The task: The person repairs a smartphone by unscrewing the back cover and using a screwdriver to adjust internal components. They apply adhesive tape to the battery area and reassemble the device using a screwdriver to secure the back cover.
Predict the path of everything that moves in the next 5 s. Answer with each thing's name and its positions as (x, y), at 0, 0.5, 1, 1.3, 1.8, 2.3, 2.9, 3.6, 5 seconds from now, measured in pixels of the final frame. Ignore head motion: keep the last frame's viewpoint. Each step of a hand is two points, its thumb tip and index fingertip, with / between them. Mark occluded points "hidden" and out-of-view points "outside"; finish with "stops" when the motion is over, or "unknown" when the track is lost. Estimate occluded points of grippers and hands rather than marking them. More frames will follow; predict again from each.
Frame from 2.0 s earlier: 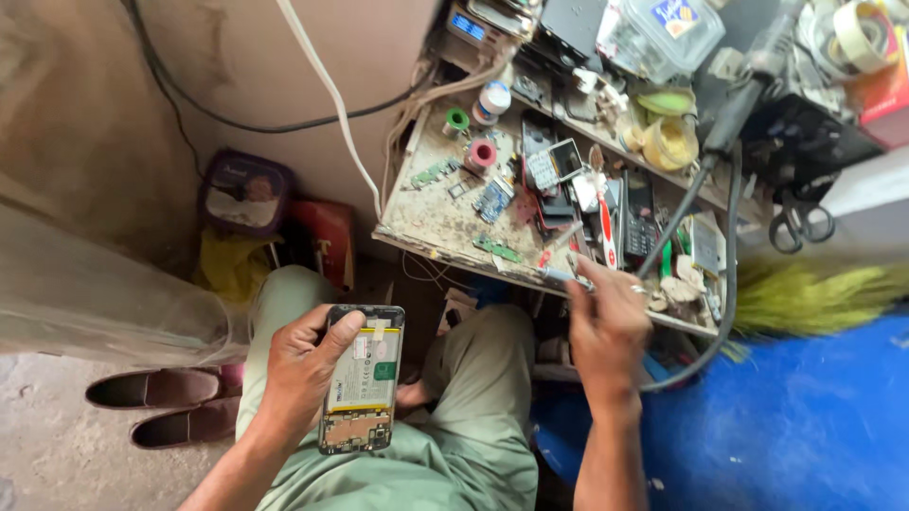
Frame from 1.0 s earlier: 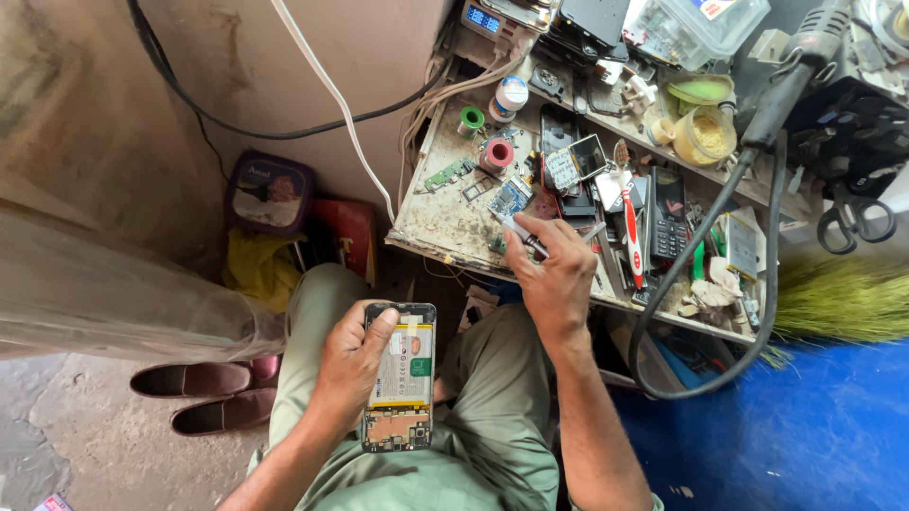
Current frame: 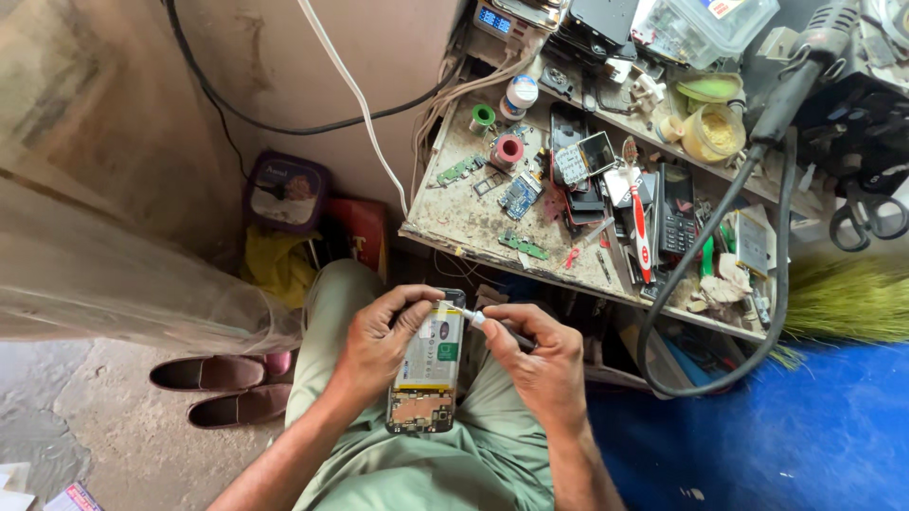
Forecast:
opened smartphone with exposed battery: (428, 361) (427, 373) (422, 380) (420, 383) (419, 383) (420, 381) (416, 385) (420, 380) (418, 355)
small precision screwdriver: (497, 329) (495, 336) (495, 337) (494, 340) (494, 340) (503, 353) (504, 352) (493, 353) (475, 346)
left hand: (427, 307)/(438, 299) (431, 312)/(441, 308) (430, 318)/(442, 315) (431, 323)/(443, 318) (433, 325)/(444, 320) (433, 327)/(418, 269) (427, 334)/(410, 278) (429, 344)/(416, 291) (424, 349)/(424, 303)
right hand: (487, 325)/(487, 313) (483, 332)/(484, 322) (479, 339)/(481, 324) (481, 338)/(482, 325) (482, 338)/(484, 326) (491, 349)/(498, 336) (492, 346)/(501, 339) (478, 354)/(494, 340) (466, 338)/(475, 333)

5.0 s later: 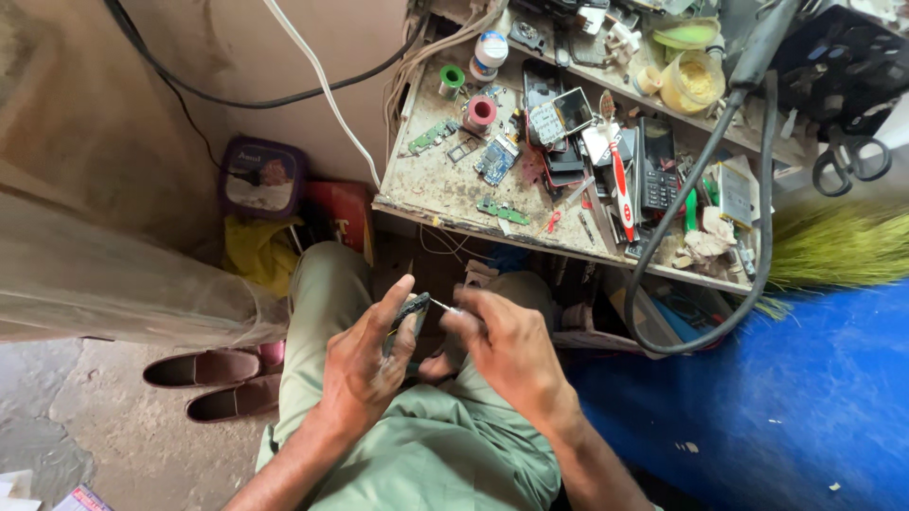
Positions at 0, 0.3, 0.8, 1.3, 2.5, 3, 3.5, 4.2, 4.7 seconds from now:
opened smartphone with exposed battery: (403, 329) (402, 324) (404, 323) (401, 322) (400, 318) (417, 355) (423, 350) (477, 362) (496, 365)
small precision screwdriver: (462, 317) (453, 311) (466, 319) (456, 310) (474, 310) (475, 289) (485, 297) (555, 309) (574, 320)
white charging cable: (325, 85) (325, 85) (325, 85) (325, 85) (325, 85) (325, 85) (325, 85) (325, 85) outside
left hand: (410, 323)/(404, 276) (411, 321)/(401, 275) (409, 319)/(396, 269) (409, 319)/(394, 269) (414, 314)/(389, 259) (429, 307)/(391, 244) (414, 309)/(427, 303) outside outside
right hand: (452, 310)/(461, 304) (453, 315)/(461, 299) (449, 314)/(457, 297) (450, 314)/(460, 295) (457, 305)/(471, 274) (451, 303)/(451, 288) (459, 315)/(459, 306) (526, 327)/(526, 316) (551, 333)/(550, 324)

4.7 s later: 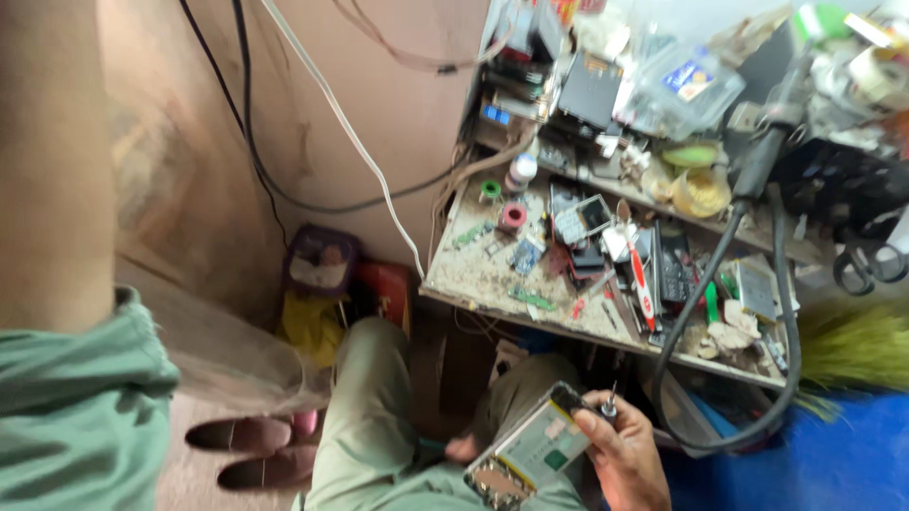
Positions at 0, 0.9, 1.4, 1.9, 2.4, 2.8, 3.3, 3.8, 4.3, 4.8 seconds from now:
opened smartphone with exposed battery: (528, 449) (517, 438) (536, 438) (521, 440) (471, 419) (449, 414) (433, 409) (439, 406) (446, 413) (445, 416)
small precision screwdriver: (608, 410) (595, 409) (614, 411) (600, 403) (535, 366) (534, 342) (525, 272) (536, 281) (505, 379) (506, 387)
white charging cable: (355, 139) (408, 337) (359, 314) stops
left hand: (395, 96)/(392, 91) (360, 272)/(356, 248) (461, 433)/(488, 404) (528, 389)/(521, 327) (487, 375)/(490, 381) (458, 362)/(465, 370) (434, 358)/(434, 346) (438, 357)/(452, 351) (457, 367)/(465, 357) (457, 372)/(461, 364)
right hand: (584, 421)/(584, 412) (566, 414)/(565, 409) (591, 415)/(589, 410) (577, 409)/(576, 401) (507, 381)/(508, 371) (517, 346)/(521, 320) (509, 263)/(516, 253) (517, 275)/(524, 263) (498, 378)/(497, 367) (494, 387)/(496, 374)

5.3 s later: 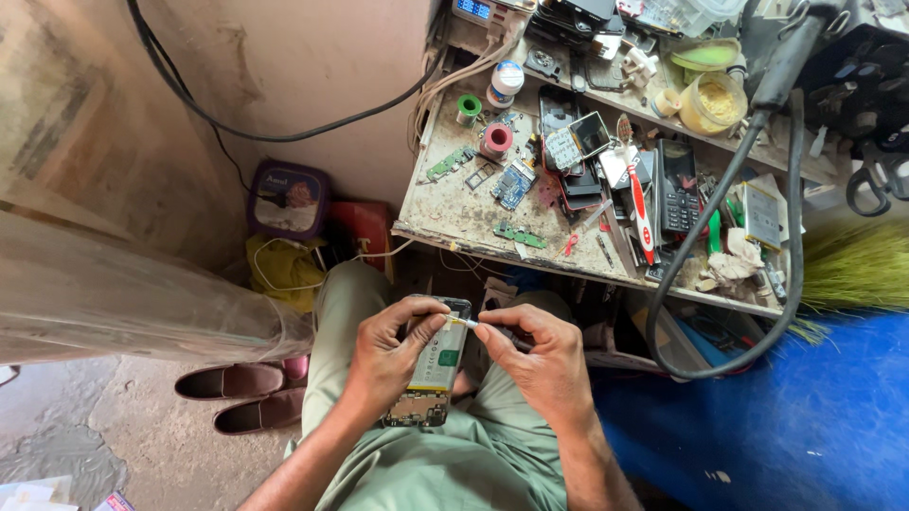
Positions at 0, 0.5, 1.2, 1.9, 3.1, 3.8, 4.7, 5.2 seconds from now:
opened smartphone with exposed battery: (429, 363) (429, 365) (428, 378) (432, 348) (434, 345) (431, 362) (433, 341) (432, 338)
small precision screwdriver: (494, 331) (497, 332) (467, 343) (466, 345) (462, 342) (465, 352) stops
left hand: (443, 322)/(443, 312) (441, 319)/(440, 294) (436, 324)/(415, 285) (433, 329)/(424, 307) (437, 331)/(427, 307) (438, 331)/(432, 311) (434, 338)/(424, 312) (432, 338)/(424, 311)
right hand: (482, 332)/(485, 318) (483, 332)/(487, 318) (451, 349)/(454, 326) (452, 349)/(458, 327) (454, 345)/(461, 328) (453, 354)/(460, 333) (449, 349)/(457, 333) (446, 352)/(451, 332)

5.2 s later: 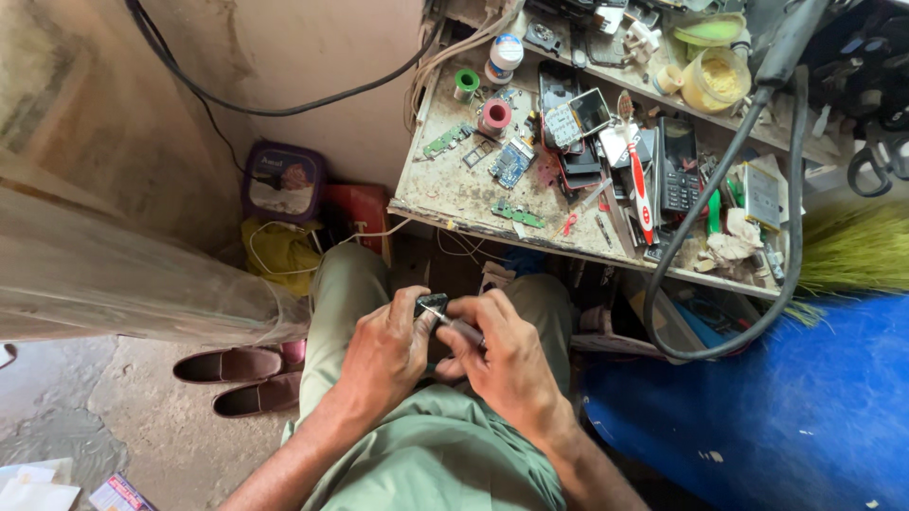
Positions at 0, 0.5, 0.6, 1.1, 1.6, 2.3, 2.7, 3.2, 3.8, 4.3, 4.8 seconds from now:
opened smartphone with exposed battery: (429, 318) (430, 318) (430, 316) (428, 313) (428, 314) (429, 315) (413, 377) (408, 372) (429, 361) (425, 365) (419, 365)
small precision screwdriver: (460, 329) (459, 326) (453, 322) (456, 326) (450, 323) (456, 326) (519, 215) (512, 208) (474, 327) stops
left hand: (429, 318)/(421, 291) (429, 317)/(422, 291) (429, 318)/(422, 291) (427, 317)/(420, 291) (426, 320)/(421, 293) (426, 318)/(420, 293) (411, 315)/(409, 290) (390, 319)/(389, 291) (417, 317)/(427, 306) (418, 318)/(426, 313) (420, 321)/(426, 315)
right hand: (444, 331)/(448, 311) (446, 329)/(450, 306) (445, 328)/(450, 307) (445, 331)/(452, 292) (445, 328)/(450, 291) (445, 330)/(452, 300) (501, 216)/(512, 202) (496, 199)/(506, 188) (458, 335)/(461, 315) stops

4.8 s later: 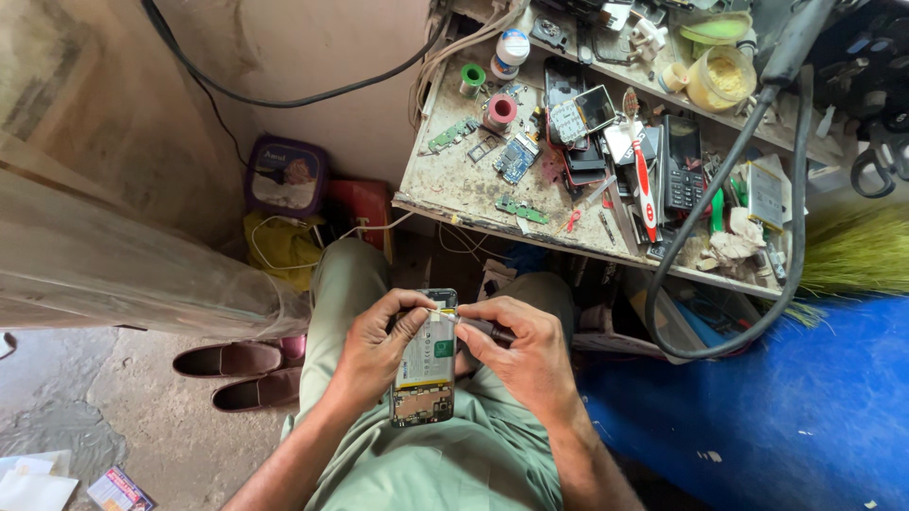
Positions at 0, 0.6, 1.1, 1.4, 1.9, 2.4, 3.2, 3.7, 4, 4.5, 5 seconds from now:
opened smartphone with exposed battery: (425, 358) (420, 348) (421, 344) (418, 335) (414, 312) (415, 309) stops
small precision screwdriver: (480, 326) (465, 322) (462, 321) (458, 321) (447, 318) (455, 326) (451, 320) (455, 327) (447, 323) (454, 326) (455, 324)
left hand: (426, 314)/(432, 308) (421, 308)/(393, 254) (421, 311)/(393, 257) (420, 313)/(397, 259) (420, 314)/(401, 261) (420, 315)/(403, 260) (420, 314)/(402, 259) (419, 315)/(403, 262) (418, 318)/(402, 265) (419, 316)/(397, 261) (418, 314)/(395, 260)
right hand: (461, 332)/(464, 312) (447, 325)/(451, 303) (444, 325)/(447, 305) (441, 325)/(448, 302) (441, 324)/(448, 305) (436, 330)/(446, 300) (441, 324)/(444, 310) (440, 325)/(444, 306) (441, 324)/(442, 308) (438, 326)/(446, 288) (439, 325)/(449, 307)

